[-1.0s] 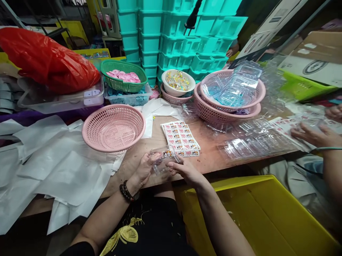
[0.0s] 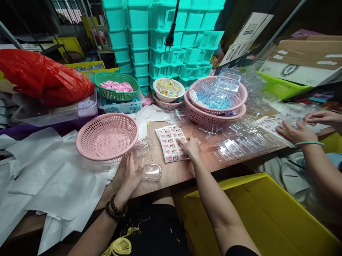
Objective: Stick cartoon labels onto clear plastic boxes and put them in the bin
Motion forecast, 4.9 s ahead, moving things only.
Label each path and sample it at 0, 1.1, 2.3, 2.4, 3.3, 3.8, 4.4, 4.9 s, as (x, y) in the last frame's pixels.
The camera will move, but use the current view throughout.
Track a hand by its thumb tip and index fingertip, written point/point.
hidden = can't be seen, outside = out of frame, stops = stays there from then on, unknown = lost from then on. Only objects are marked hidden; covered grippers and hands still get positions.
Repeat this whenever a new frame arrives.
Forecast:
cartoon sticker sheet: (172, 143) (149, 198) (137, 209) (137, 209) (148, 192) (176, 149) stops
right hand: (178, 139)/(183, 139) (154, 168)/(156, 166) (147, 175)/(151, 178) (146, 174)/(150, 176) (163, 181)/(164, 161) (181, 136)/(187, 119) (158, 171)/(163, 173) (147, 166)/(153, 169)

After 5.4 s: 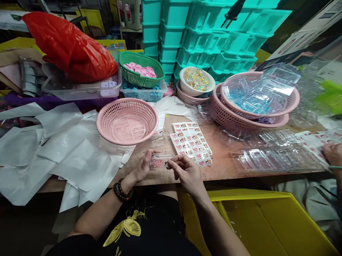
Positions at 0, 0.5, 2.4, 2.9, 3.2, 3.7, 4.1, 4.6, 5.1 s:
row of clear plastic boxes: (276, 159) (276, 159) (276, 159) (276, 159) (286, 165) (281, 170) (230, 159) (184, 158) (184, 159)
left hand: (149, 148)/(158, 153) (163, 162)/(159, 153) unknown

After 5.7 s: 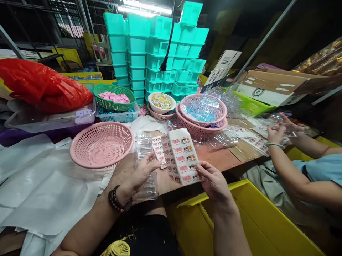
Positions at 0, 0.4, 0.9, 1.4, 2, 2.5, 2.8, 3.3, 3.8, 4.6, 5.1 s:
cartoon sticker sheet: (180, 156) (173, 196) (156, 205) (157, 206) (154, 216) (148, 221) (147, 223) (149, 213) (135, 206) (137, 199) (136, 199)
left hand: (163, 161)/(161, 152) (175, 181)/(174, 178) (159, 194)/(157, 194) (157, 198)/(155, 196) (157, 198)/(152, 197) (150, 200)/(146, 212) (148, 203)/(146, 209) unknown
right hand: (194, 166)/(194, 167) (200, 189)/(201, 172) (162, 192)/(164, 195) (157, 195)/(158, 195) (160, 198)/(155, 196) (159, 213)/(147, 204) (158, 223)/(145, 217) (153, 232)/(140, 232) (150, 147)/(154, 150) (146, 146)/(149, 150) (146, 145)/(149, 151)

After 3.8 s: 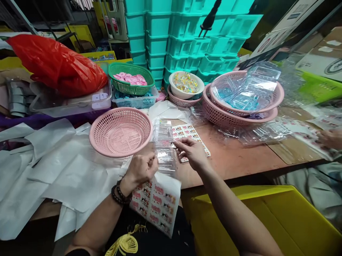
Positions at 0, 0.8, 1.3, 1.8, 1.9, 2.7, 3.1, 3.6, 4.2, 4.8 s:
cartoon sticker sheet: (155, 201) (156, 193) (155, 193) (154, 192) (155, 193) (166, 190) (167, 190) (167, 211) (165, 176) (171, 173)
left hand: (153, 161)/(155, 165) (157, 154)/(153, 142) (160, 153)/(159, 141) (160, 153)/(159, 141) (160, 153)/(159, 141) (165, 186)/(162, 176) (165, 186)/(167, 182) (166, 191)/(159, 193) (160, 158)/(159, 163) (166, 151)/(163, 151)
right hand: (174, 141)/(177, 144) (168, 138)/(171, 143) (167, 137)/(169, 143) (169, 140)/(178, 141) (171, 144)/(178, 144) (171, 187)/(169, 175) (175, 184)/(178, 186) (185, 185)/(175, 185) (167, 130)/(172, 133) (164, 131)/(168, 132)

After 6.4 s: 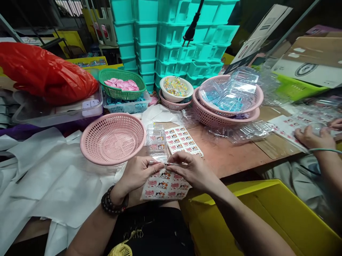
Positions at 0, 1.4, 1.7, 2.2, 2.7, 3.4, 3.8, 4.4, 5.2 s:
cartoon sticker sheet: (166, 185) (169, 170) (168, 171) (168, 172) (172, 170) (182, 193) (176, 189) (171, 166) (174, 155)
left hand: (164, 165)/(159, 172) (165, 151)/(165, 152) (165, 152)/(166, 155) (165, 153)/(165, 156) (165, 151)/(164, 154) (178, 174)/(174, 173) (178, 178)/(174, 177) (169, 158)/(165, 168) (168, 146)/(167, 147)
right hand: (167, 166)/(170, 167) (156, 124)/(161, 124) (156, 124)/(161, 124) (155, 127)/(160, 126) (167, 156)/(170, 151) (178, 170)/(179, 169) (183, 173)/(173, 175) (175, 152)/(176, 156) (161, 128)/(162, 112)

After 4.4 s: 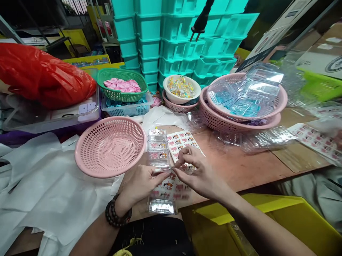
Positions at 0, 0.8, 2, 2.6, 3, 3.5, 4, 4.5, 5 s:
cartoon sticker sheet: (171, 185) (176, 166) (177, 166) (176, 165) (175, 166) (175, 166) (176, 165) (173, 162) (188, 224)
left hand: (169, 173)/(164, 184) (170, 156)/(169, 155) (169, 156)/(169, 155) (169, 159)/(168, 159) (169, 159)/(167, 161) (168, 159)/(168, 161) (168, 159)/(167, 160) (168, 159)/(168, 159) (175, 219)/(172, 196)
right hand: (176, 168)/(176, 173) (162, 134)/(164, 116) (164, 134)/(161, 114) (159, 131)/(167, 133) (154, 136)/(163, 137) (155, 137)/(163, 137) (156, 140)/(163, 140) (170, 136)/(176, 135) (191, 220)/(195, 207)

